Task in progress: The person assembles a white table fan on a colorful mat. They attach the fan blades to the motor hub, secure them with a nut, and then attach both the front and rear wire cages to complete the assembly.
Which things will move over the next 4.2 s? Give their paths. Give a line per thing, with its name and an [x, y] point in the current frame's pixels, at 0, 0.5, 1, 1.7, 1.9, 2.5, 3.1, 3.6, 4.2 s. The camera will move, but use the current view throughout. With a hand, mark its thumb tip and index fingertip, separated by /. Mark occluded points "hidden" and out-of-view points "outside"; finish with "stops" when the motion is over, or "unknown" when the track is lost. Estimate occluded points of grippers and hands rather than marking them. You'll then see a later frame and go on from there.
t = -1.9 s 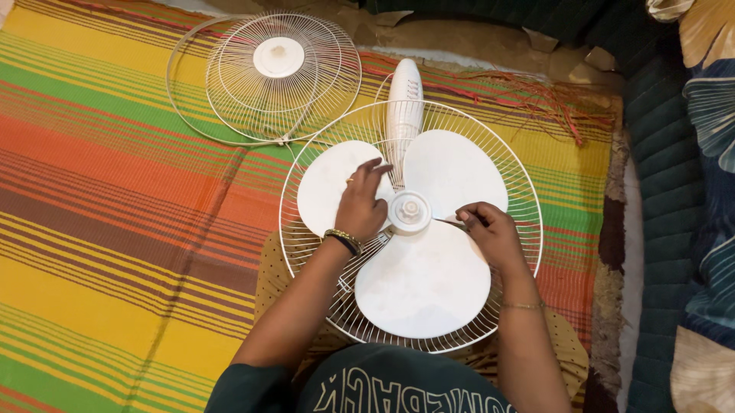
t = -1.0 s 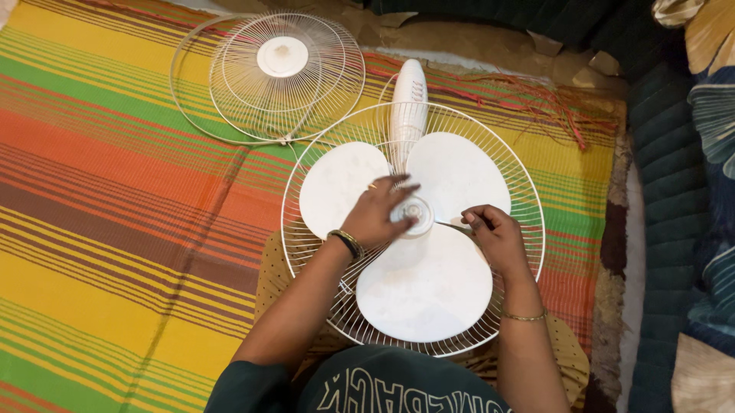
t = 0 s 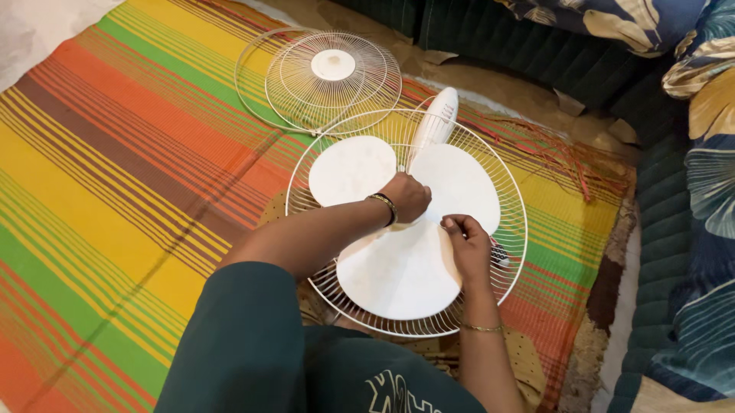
white table fan with blades and rear cage: [410, 216] [408, 206] [410, 206] [407, 208] [408, 206] [420, 200] [417, 207] [425, 209] [430, 213]
front wire grille with white center disc: [333, 73] [333, 73] [333, 73] [333, 73] [333, 73] [333, 73] [333, 73] [327, 57] [237, 70]
left hand: [422, 202]/[414, 198] [419, 192]/[415, 192] [431, 198]/[420, 187] [434, 205]/[420, 205] [434, 205]/[420, 204] [293, 122]/[298, 127] [321, 141]/[339, 141] [308, 116]/[314, 116] [223, 154]/[235, 143]
right hand: [448, 221]/[446, 220] [418, 217]/[426, 207] [449, 214]/[461, 208] [446, 234]/[469, 221] [448, 234]/[468, 223] [455, 237]/[477, 232] [458, 247]/[475, 243] [462, 248]/[479, 241] [464, 248]/[482, 240]

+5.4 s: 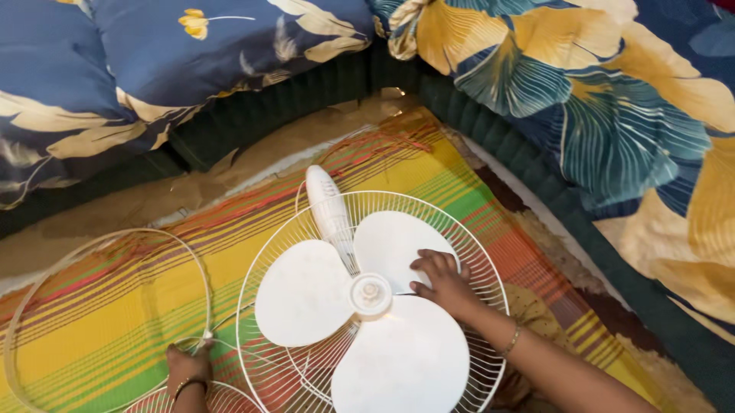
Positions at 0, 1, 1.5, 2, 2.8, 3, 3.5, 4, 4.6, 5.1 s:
white table fan with blades and rear cage: [371, 301] [384, 327] stops
cream plastic rim ring: [109, 327] [280, 293] [410, 339] [372, 328] [375, 310] [388, 356] [390, 357] [372, 292] [381, 322] [384, 321]
left hand: [211, 339]/[170, 342] outside outside outside outside outside/[241, 405] outside/[259, 403] outside/[247, 399] outside/[226, 404] outside
right hand: [413, 288]/[415, 268] [541, 240]/[498, 236] [489, 263]/[477, 256] [466, 287]/[456, 271] [506, 285]/[490, 269] [508, 283]/[490, 267] [496, 272]/[485, 257] [496, 245]/[491, 224] [469, 235]/[457, 219] [470, 242]/[457, 224]

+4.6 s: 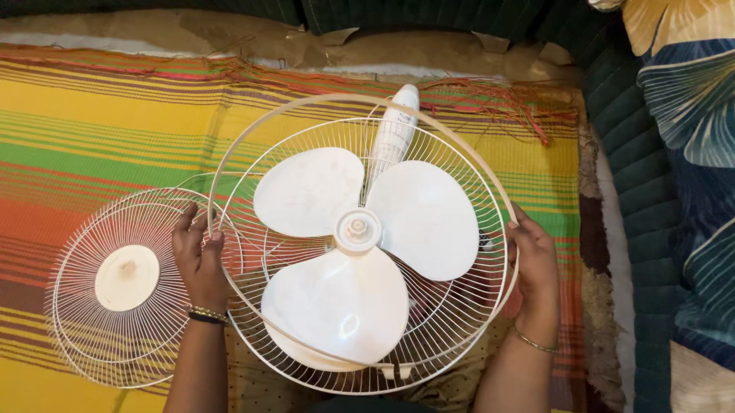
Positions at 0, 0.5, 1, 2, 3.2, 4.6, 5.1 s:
cream plastic rim ring: [363, 232] [367, 234] [368, 242] [373, 245] [367, 248] [373, 245] [376, 246]
left hand: [223, 234]/[216, 213] [216, 241]/[210, 220] [216, 244]/[205, 214] [218, 256]/[210, 215] [210, 260]/[207, 219] [221, 251]/[217, 218] [228, 249]/[216, 216]
right hand: [512, 225]/[512, 205] [509, 233]/[509, 210] [506, 238]/[507, 214] [507, 241]/[513, 212] [502, 242]/[505, 214] [502, 240]/[505, 212] [507, 238]/[508, 212]

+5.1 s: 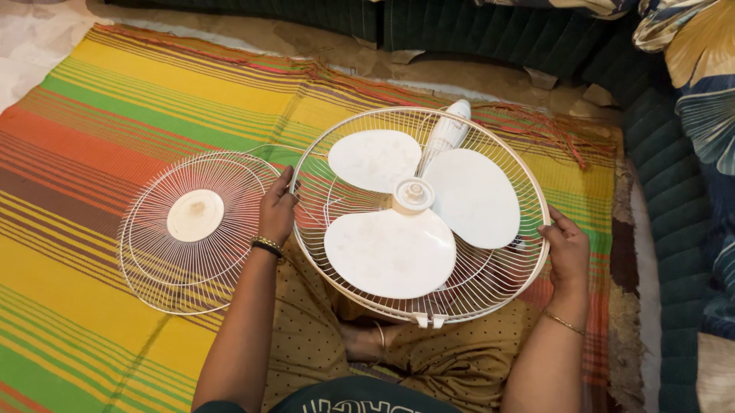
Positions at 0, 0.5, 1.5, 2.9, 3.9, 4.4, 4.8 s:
cream plastic rim ring: [420, 215] [419, 214] [418, 213] [416, 217] [433, 236] [408, 222] [474, 217]
left hand: [293, 195]/[288, 166] [291, 192]/[288, 163] [289, 195]/[286, 166] [363, 308]/[372, 299] [302, 239]/[292, 225] [388, 381]/[392, 368] [355, 344]/[357, 335]
right hand: [541, 227]/[544, 206] [542, 228]/[544, 206] [542, 228]/[544, 206] [519, 288]/[545, 269] [537, 250]/[539, 253] [516, 262]/[510, 250] [574, 278]/[568, 259]

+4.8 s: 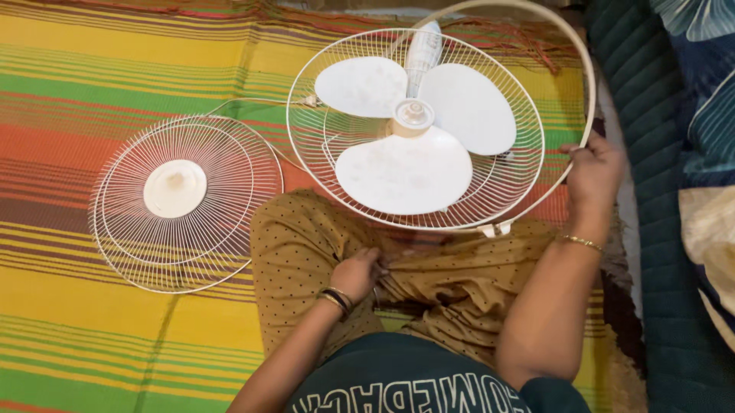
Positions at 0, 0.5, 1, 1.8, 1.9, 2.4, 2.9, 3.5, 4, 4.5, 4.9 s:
white table fan with blades and rear cage: [413, 120] [413, 120] [413, 120] [413, 120] [413, 120] [409, 116] [406, 124] [403, 128] stops
cream plastic rim ring: [469, 117] [419, 138] [414, 153] [412, 143] [412, 143] [405, 134] [407, 143] stops
left hand: [375, 267]/[374, 258] [322, 217]/[331, 214] [319, 228]/[327, 231] [323, 202]/[327, 209] [323, 200]/[326, 208] [327, 197]/[326, 202] [288, 135]/[286, 149] [320, 45]/[306, 66] [345, 40]/[332, 47] [343, 37]/[334, 47] [339, 35]/[331, 46]
right hand: [571, 151]/[563, 134] [549, 153]/[549, 138] [546, 152]/[548, 138] [545, 149]/[547, 137] [545, 147]/[547, 136] [533, 130]/[531, 124] [520, 114]/[516, 111] [520, 112]/[516, 107] [525, 101]/[521, 97] stops

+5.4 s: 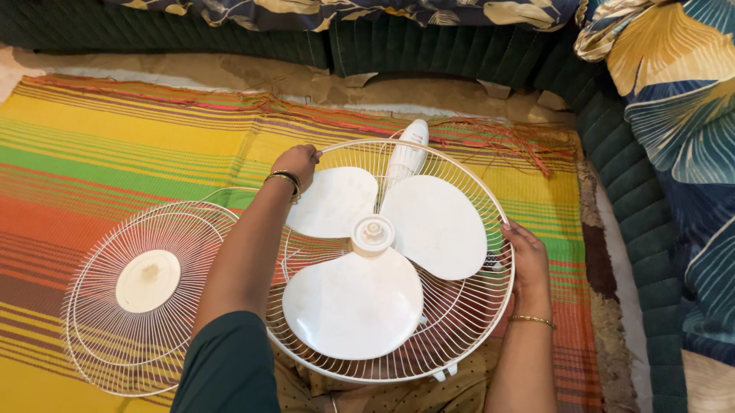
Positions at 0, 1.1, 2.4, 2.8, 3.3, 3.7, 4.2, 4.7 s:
white table fan with blades and rear cage: [374, 241] [382, 237] [369, 244] [368, 245] [372, 249] [373, 251] [360, 258] [358, 260]
cream plastic rim ring: [386, 260] [392, 246] [373, 252] [373, 254] [382, 254] [385, 257] [376, 263] [378, 264]
left hand: [318, 152]/[312, 163] [265, 269]/[272, 270] [301, 349]/[286, 336] [332, 380]/[315, 358] [366, 376]/[359, 364] [361, 363]/[345, 354] [332, 347]/[324, 345] [354, 354]/[344, 347]
right hand: [505, 228]/[501, 221] [511, 225]/[507, 219] [510, 237]/[504, 235] [514, 241]/[506, 238] [519, 256]/[508, 248] [515, 263]/[509, 254] [388, 352]/[393, 334] [394, 355]/[410, 350]

